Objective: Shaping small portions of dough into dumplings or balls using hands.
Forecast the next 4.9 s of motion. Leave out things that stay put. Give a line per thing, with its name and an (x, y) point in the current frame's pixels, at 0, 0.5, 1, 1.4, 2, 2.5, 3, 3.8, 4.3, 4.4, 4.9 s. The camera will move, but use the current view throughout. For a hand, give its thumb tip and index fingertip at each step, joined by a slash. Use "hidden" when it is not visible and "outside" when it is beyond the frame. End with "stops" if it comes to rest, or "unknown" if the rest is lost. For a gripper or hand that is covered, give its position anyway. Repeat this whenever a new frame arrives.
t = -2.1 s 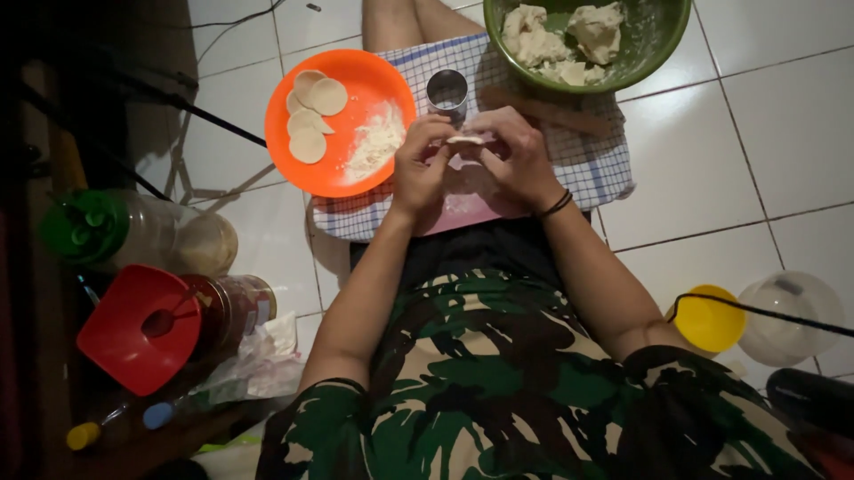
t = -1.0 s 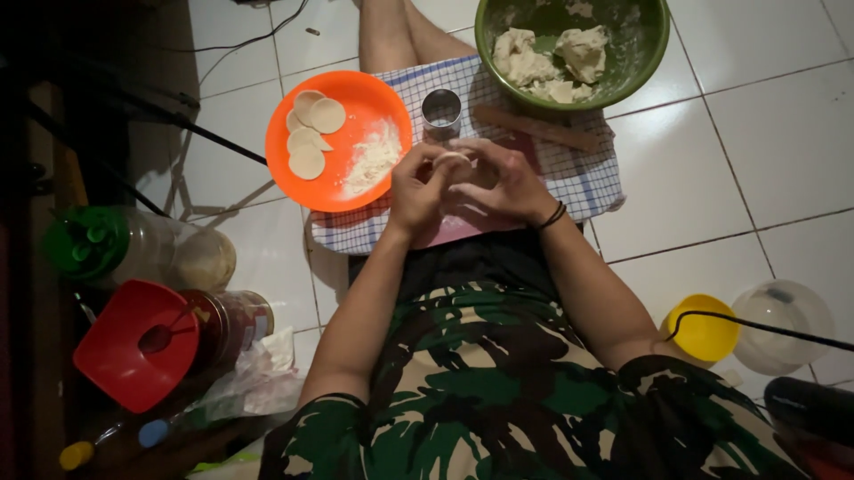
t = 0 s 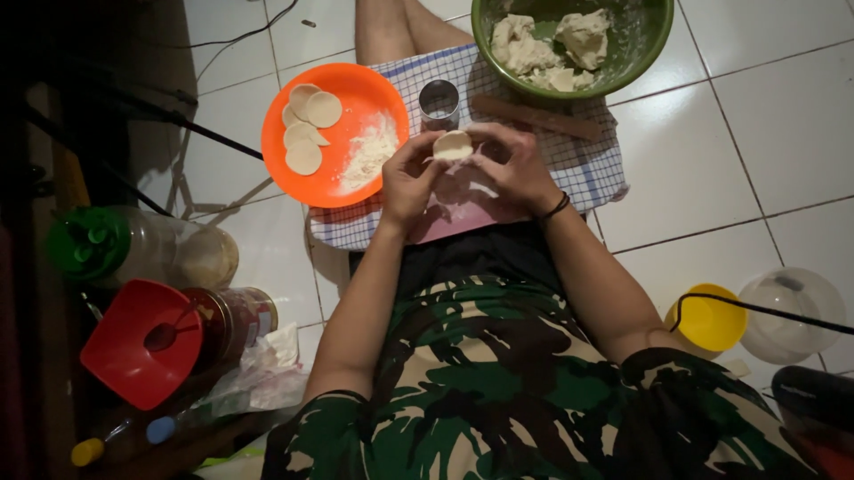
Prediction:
left hand: (454, 159)/(443, 132) (454, 152)/(449, 144) (472, 160)/(457, 132) (474, 163)/(460, 139) (474, 170)/(466, 155) (471, 163)/(467, 157) (465, 161)/(457, 147) (477, 173)/(466, 155) (469, 160)/(463, 159) (459, 149)/(452, 145) (463, 155)/(454, 137)
right hand: (468, 162)/(465, 130) (463, 160)/(462, 145) (471, 147)/(469, 142) (473, 152)/(469, 147) (475, 143)/(470, 145) (468, 160)/(469, 160) (469, 157)/(464, 152) (471, 151)/(470, 145) (469, 154)/(466, 154) (472, 149)/(466, 146) (474, 152)/(469, 144)

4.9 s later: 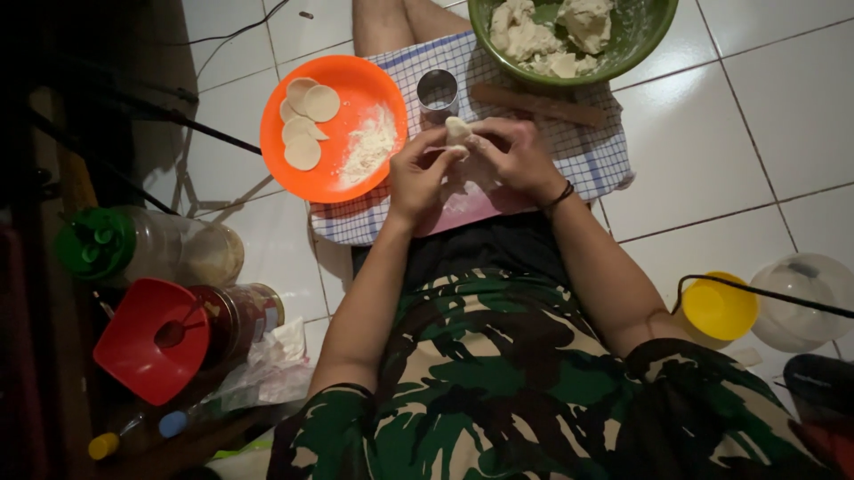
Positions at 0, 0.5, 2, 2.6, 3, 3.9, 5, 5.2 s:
small flat piece of pale dough: (458, 131) (452, 129) (458, 137) (454, 139) (458, 145) (464, 143) (472, 141) (472, 141)
left hand: (459, 146)/(449, 127) (453, 139)/(444, 128) (465, 152)/(456, 135) (456, 143)/(452, 121) (463, 148)/(459, 138) (461, 159)/(446, 117) (475, 164)/(474, 142) (476, 163)/(475, 142)

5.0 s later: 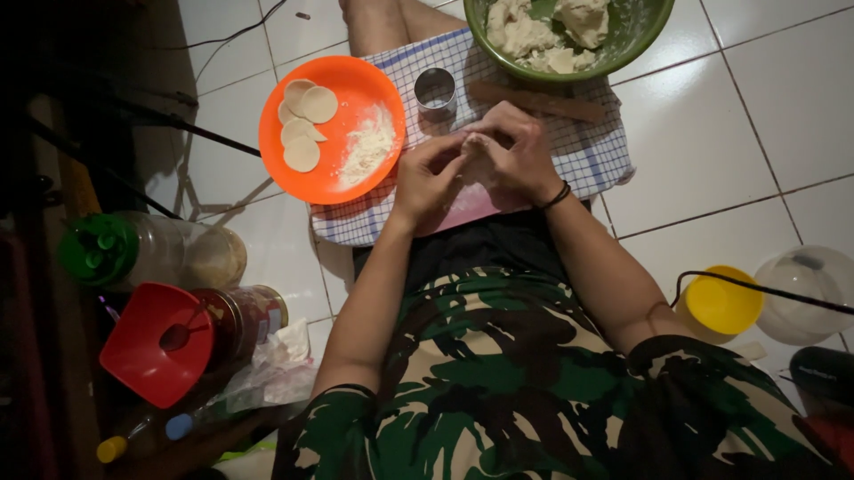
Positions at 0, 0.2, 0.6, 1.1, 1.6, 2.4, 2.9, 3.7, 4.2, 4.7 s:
small flat piece of pale dough: (471, 139) (472, 139) (471, 134) (468, 135) (471, 142) (478, 135) (486, 135) (492, 130) stops
left hand: (474, 162)/(473, 140) (476, 161)/(474, 140) (464, 149)/(458, 131) (458, 148)/(447, 128) (473, 157)/(460, 140) (469, 155)/(453, 134) (466, 153)/(452, 133) stops

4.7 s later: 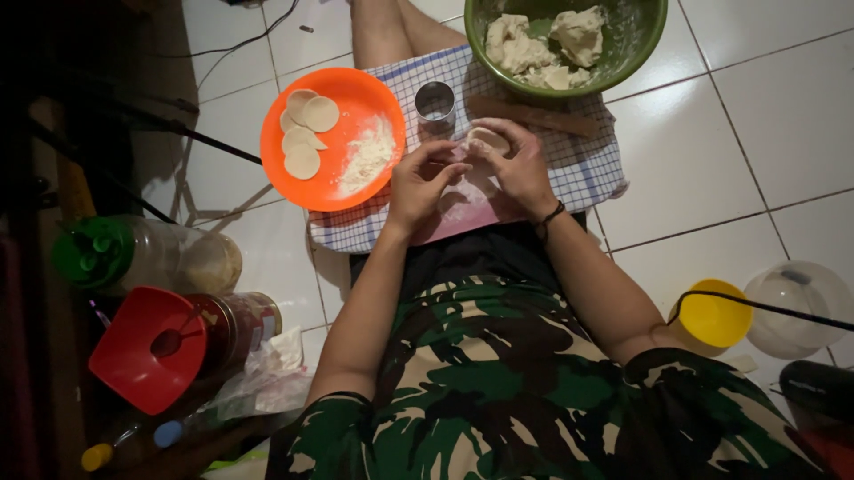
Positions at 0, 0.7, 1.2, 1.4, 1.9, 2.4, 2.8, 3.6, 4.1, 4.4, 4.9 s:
small flat piece of pale dough: (487, 140) (470, 150) (463, 163) (460, 164) (459, 166) (442, 159) (447, 163) (446, 160) (456, 160) (455, 162) (466, 147)
left hand: (463, 162)/(448, 141) (458, 156)/(452, 143) (452, 151)/(445, 141) (452, 152)/(447, 144) (457, 155)/(454, 142) (433, 148)/(432, 137) (460, 158)/(449, 140) (438, 153)/(434, 138) (457, 157)/(454, 146) (444, 152)/(446, 144) (451, 153)/(463, 129)
right hand: (471, 148)/(474, 128) (465, 151)/(470, 136) (462, 154)/(461, 144) (461, 156)/(459, 148) (460, 159)/(459, 149) (450, 171)/(449, 153) (451, 169)/(450, 161) (452, 169)/(451, 159) (459, 157)/(460, 153) (453, 164)/(455, 142) (479, 139)/(482, 121)

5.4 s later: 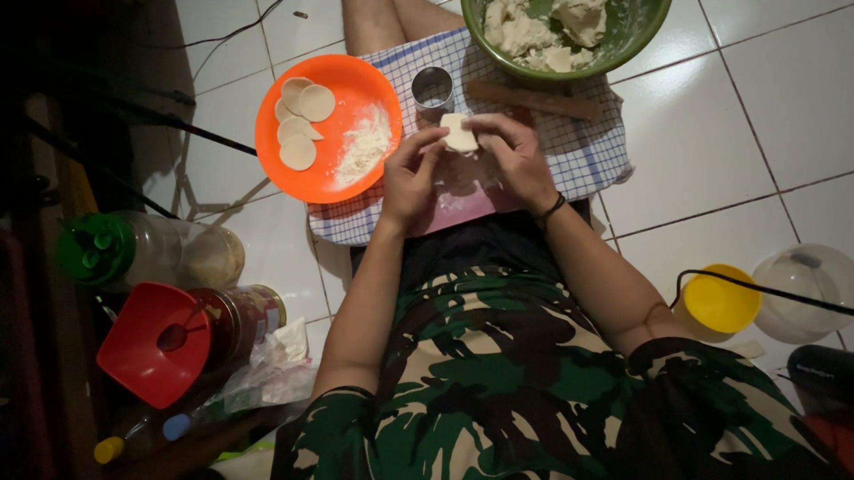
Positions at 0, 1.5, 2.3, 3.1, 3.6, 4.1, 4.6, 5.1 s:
left hand: (442, 145)/(447, 128) (459, 138)/(454, 122) (459, 145)/(449, 135) (456, 145)/(456, 133) (451, 143)/(438, 110) (464, 146)/(463, 130) (450, 140)/(447, 123) (458, 151)/(463, 137)
right hand: (482, 137)/(465, 125) (461, 149)/(458, 129) (457, 149)/(455, 135) (451, 154)/(448, 135) (454, 147)/(451, 135) (466, 139)/(458, 134) (461, 149)/(455, 135) (464, 158)/(464, 141)

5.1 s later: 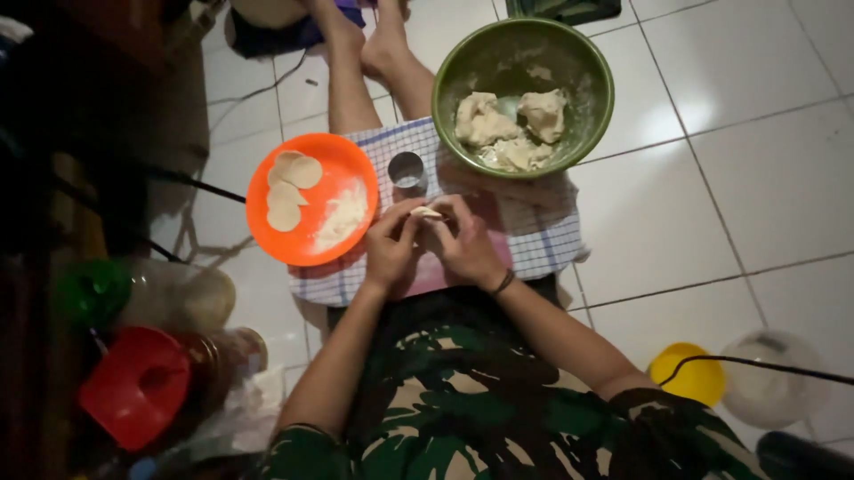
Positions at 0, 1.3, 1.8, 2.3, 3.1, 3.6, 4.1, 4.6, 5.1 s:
small flat piece of pale dough: (426, 213) (437, 198) (441, 191) (441, 194) (438, 198) (433, 203) (435, 199) stops
left hand: (422, 216)/(426, 204) (436, 193)/(433, 191) (440, 197)/(438, 188) (436, 198)/(434, 185) (433, 195)/(433, 188) (434, 204)/(433, 196) (427, 194)/(424, 184) (437, 203)/(434, 197) (440, 205)/(436, 193)
right hand: (426, 223)/(426, 209) (439, 206)/(440, 190) (443, 197)/(448, 179) (449, 185)/(447, 174) (437, 205)/(434, 187) (436, 212)/(434, 201) (428, 216)/(432, 190) (441, 209)/(442, 192) (440, 198)/(440, 186)

